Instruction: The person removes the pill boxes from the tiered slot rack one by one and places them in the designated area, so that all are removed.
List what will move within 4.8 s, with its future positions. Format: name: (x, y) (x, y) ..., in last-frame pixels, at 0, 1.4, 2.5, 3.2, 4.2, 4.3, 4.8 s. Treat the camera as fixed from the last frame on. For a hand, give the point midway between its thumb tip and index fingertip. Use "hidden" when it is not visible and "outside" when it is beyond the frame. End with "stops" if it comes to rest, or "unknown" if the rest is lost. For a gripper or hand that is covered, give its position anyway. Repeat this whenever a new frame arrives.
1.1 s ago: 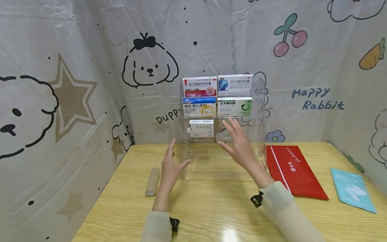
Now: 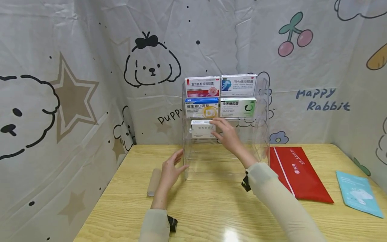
small white pill box: (203, 129) (203, 126) (211, 130) (211, 154) (202, 190) stops
right hand: (210, 127) (211, 125) (220, 130) (221, 153) (210, 183) stops

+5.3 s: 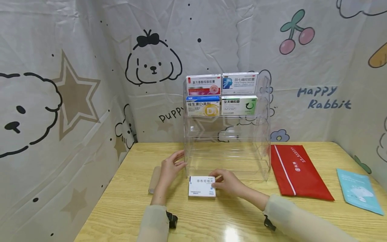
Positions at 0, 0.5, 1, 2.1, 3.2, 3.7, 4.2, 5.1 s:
right hand: (210, 180) (209, 181) (209, 182) (219, 153) (246, 101) (247, 101) (247, 103) (249, 98)

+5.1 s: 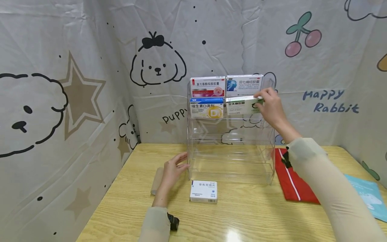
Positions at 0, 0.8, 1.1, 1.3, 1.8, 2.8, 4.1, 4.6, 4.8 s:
green and white pill box: (244, 105) (246, 96) (246, 94) (246, 98) (244, 113) (247, 155) (246, 193) stops
right hand: (254, 101) (258, 94) (259, 94) (260, 98) (258, 113) (259, 153) (254, 186) stops

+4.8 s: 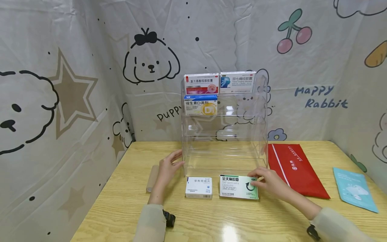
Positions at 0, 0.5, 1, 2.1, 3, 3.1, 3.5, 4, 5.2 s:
right hand: (247, 179) (245, 181) (244, 181) (244, 166) (229, 121) (228, 116) (219, 105) (212, 99) (211, 101)

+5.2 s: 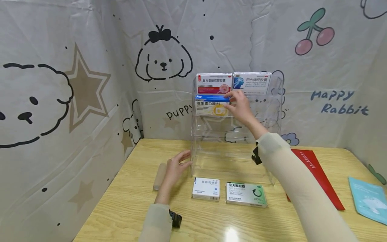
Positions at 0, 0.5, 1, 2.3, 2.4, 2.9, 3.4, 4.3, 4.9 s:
blue and yellow vitamin D box: (212, 106) (216, 99) (220, 96) (219, 160) (218, 166) (213, 195) (210, 211) (207, 215) (207, 216)
right hand: (223, 102) (228, 98) (234, 96) (235, 159) (234, 164) (227, 189) (223, 202) (221, 206) (220, 206)

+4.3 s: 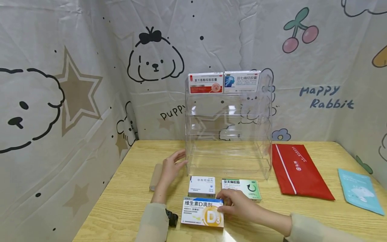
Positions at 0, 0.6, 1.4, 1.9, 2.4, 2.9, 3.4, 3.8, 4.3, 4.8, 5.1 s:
white pill box with blue head graphic: (242, 81) (242, 81) (242, 81) (242, 81) (242, 81) (242, 81) (241, 82) (242, 82) (241, 78) (242, 70) (243, 78)
right hand: (216, 203) (215, 202) (228, 159) (246, 112) (256, 85) (254, 75) (250, 77) (252, 77) (252, 72) (254, 66) (256, 75)

